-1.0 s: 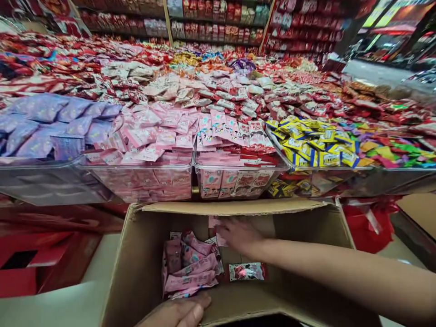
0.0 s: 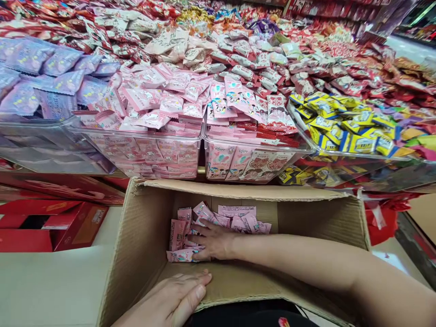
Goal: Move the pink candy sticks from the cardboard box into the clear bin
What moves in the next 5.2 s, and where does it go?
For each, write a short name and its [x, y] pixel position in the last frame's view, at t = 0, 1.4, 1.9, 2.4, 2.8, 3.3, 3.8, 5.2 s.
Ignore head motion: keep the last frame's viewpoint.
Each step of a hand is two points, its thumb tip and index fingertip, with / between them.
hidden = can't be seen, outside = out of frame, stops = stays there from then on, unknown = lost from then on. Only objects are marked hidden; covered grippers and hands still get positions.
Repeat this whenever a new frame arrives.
pink cartoon candy stick: hidden [169, 224] [182, 215] [216, 189] [222, 185] [209, 187] [300, 135] [252, 76]
pile of pink candy sticks: [215, 232] [281, 239] stops
right hand: [205, 259]/[195, 260] [185, 237]/[180, 228] unknown

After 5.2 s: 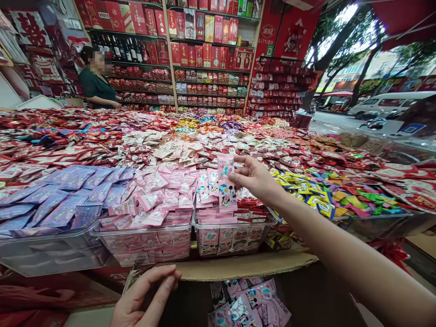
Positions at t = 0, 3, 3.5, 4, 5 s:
pink cartoon candy stick: hidden hidden hidden [224, 295] [246, 176]

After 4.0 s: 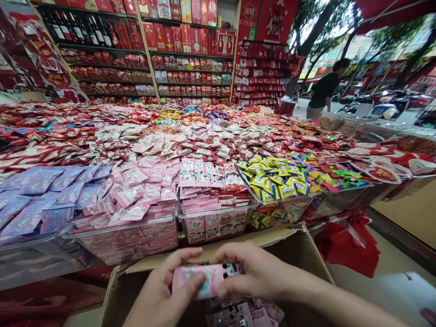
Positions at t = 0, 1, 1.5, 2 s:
pink cartoon candy stick: [206, 281] [226, 166] [225, 171] [229, 176]
right hand: [221, 307]/[214, 279] [241, 178]/[229, 168] [210, 188]/[217, 179] [251, 301]/[255, 311]

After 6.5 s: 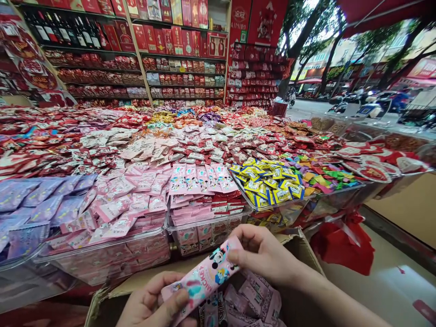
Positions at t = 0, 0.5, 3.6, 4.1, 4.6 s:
pink cartoon candy stick: [203, 280] [215, 191] hidden hidden hidden
pink cartoon candy stick: hidden hidden hidden [199, 265] [219, 264]
right hand: [229, 267]/[225, 247] [237, 203]/[225, 194] unknown

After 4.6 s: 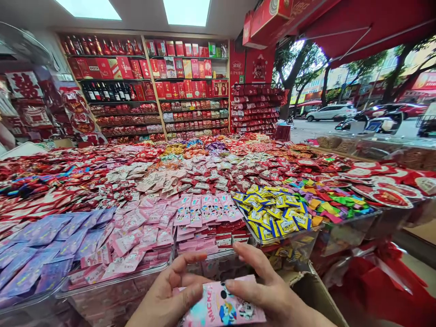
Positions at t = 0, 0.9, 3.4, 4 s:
pink cartoon candy stick: [221, 304] [217, 206] hidden hidden
left hand: [209, 281]/[208, 257] [211, 223]/[211, 211] [201, 293]/[211, 269] [221, 296]/[223, 271]
right hand: [241, 321]/[229, 287] [214, 221]/[218, 207] unknown

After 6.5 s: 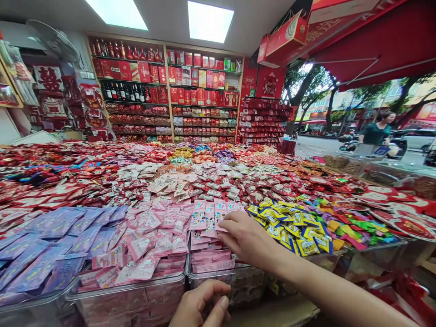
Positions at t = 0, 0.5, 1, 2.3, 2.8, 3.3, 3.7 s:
pink cartoon candy stick: hidden hidden hidden [245, 277] [246, 281] [250, 259] [214, 210]

